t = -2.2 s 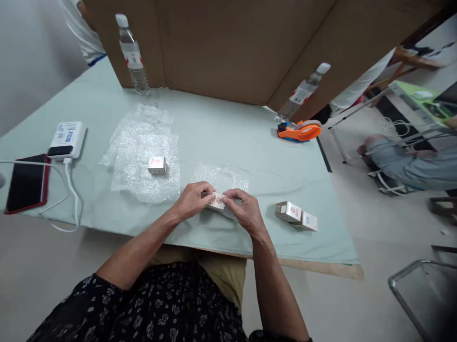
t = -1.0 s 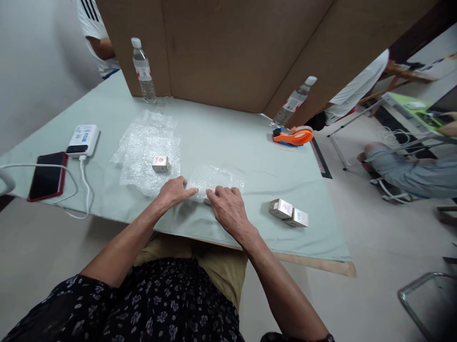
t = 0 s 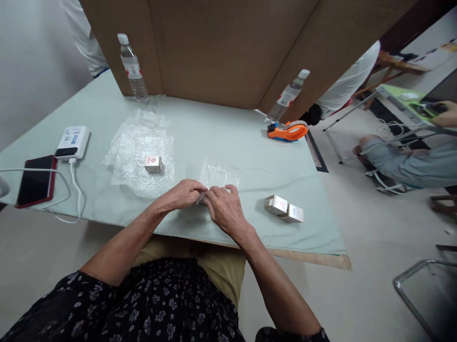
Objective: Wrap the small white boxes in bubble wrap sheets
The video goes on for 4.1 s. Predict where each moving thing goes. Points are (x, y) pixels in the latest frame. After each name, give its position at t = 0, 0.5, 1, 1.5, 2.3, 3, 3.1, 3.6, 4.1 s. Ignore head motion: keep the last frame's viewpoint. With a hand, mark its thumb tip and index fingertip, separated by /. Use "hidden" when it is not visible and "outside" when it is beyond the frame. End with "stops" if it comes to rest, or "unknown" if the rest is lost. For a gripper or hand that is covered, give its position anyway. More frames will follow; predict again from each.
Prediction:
small white box with red logo: (206, 198) (209, 199) (214, 203) (214, 203) (211, 202) (215, 203) (215, 203) (212, 203) (211, 201)
clear bubble wrap sheet: (218, 178) (220, 190) (216, 187) (210, 184) (212, 187) (215, 189) (215, 188) (213, 199) (212, 197)
right hand: (207, 199)/(206, 197) (229, 207)/(240, 199) (222, 194)/(230, 184) (216, 196)/(212, 187) (222, 193)/(220, 177) (214, 180)/(219, 181) (213, 179)/(218, 182) (216, 200)/(213, 196) (213, 200)/(214, 195)

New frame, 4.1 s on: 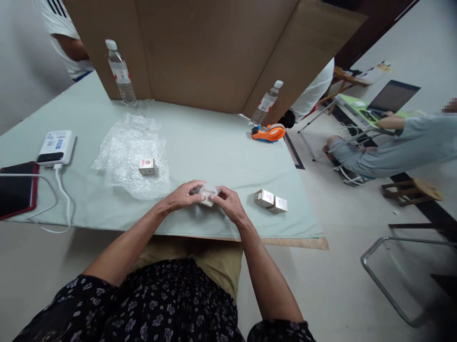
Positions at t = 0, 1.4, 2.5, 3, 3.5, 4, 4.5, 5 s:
small white box with red logo: (207, 199) (205, 200) (207, 197) (245, 173) (261, 164) stops
clear bubble wrap sheet: (207, 195) (205, 198) (207, 197) (245, 173) (260, 164) stops
small white box with red logo: (147, 166) (147, 166) (147, 166) (147, 166) (147, 166) (147, 166) (147, 166) (179, 159)
clear bubble wrap sheet: (138, 168) (138, 168) (138, 168) (138, 168) (138, 168) (138, 168) (138, 168) (161, 166)
left hand: (204, 197)/(208, 189) (206, 197)/(205, 186) (204, 192)/(205, 185) (245, 168)/(243, 163) (261, 160)/(258, 155) (174, 178)/(177, 166) (128, 193)/(135, 185) (147, 180)/(154, 180)
right hand: (209, 197)/(209, 193) (210, 191)/(204, 191) (216, 192)/(214, 183) (238, 217)/(233, 211) (239, 218)/(234, 213) (237, 215)/(234, 211) (166, 175)/(163, 158) (175, 166)/(179, 155)

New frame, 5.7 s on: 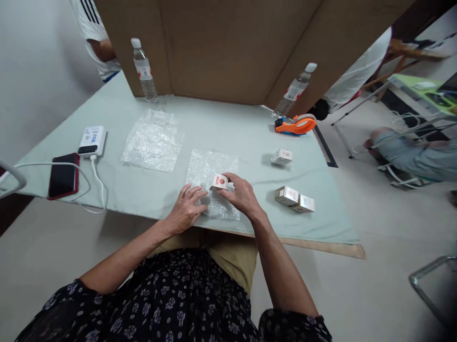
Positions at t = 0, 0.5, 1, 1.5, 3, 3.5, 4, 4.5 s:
small white box with red logo: (220, 183) (216, 184) (214, 184) (215, 183) (210, 190) (208, 190) (213, 190) (217, 190)
clear bubble wrap sheet: (213, 182) (211, 183) (213, 174) (215, 169) (213, 174) (216, 173) (223, 173) (223, 178)
left hand: (199, 209)/(206, 211) (196, 210)/(198, 210) (203, 187)/(203, 188) (212, 179)/(208, 182) (194, 182)/(187, 178) (197, 183)/(193, 185) (209, 188)/(214, 189) (212, 188)/(214, 188)
right hand: (218, 190)/(219, 177) (213, 191)/(215, 178) (222, 193)/(222, 178) (222, 180)/(224, 184) (211, 194)/(208, 189) (211, 193)/(208, 191) (216, 194)/(212, 194) (232, 195)/(242, 189)

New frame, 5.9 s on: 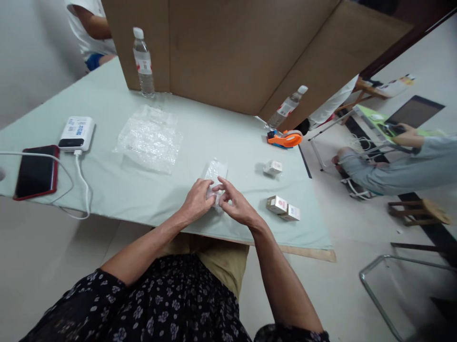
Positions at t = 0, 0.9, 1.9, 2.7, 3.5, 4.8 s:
clear bubble wrap sheet: (216, 181) (217, 180) (216, 191) (212, 192) stops
right hand: (222, 199)/(218, 177) (216, 174)/(218, 176) (213, 198)/(212, 187) (213, 193)/(213, 194) (215, 178)/(215, 183) (211, 201)/(212, 188)

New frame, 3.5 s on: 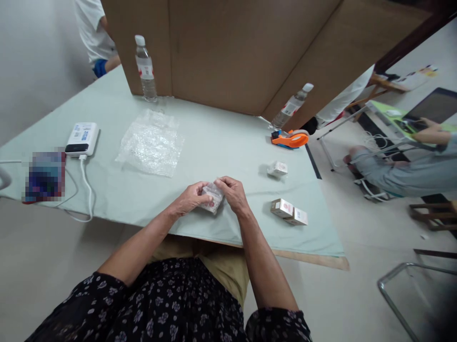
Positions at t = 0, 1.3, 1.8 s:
small white box with red logo: (211, 199) (211, 197) (243, 180)
clear bubble wrap sheet: (211, 197) (211, 197) (241, 180)
left hand: (213, 199)/(215, 188) (213, 206)/(214, 187) (241, 186)/(241, 176)
right hand: (215, 181)/(216, 186) (211, 205)/(213, 191) (244, 208)/(262, 187)

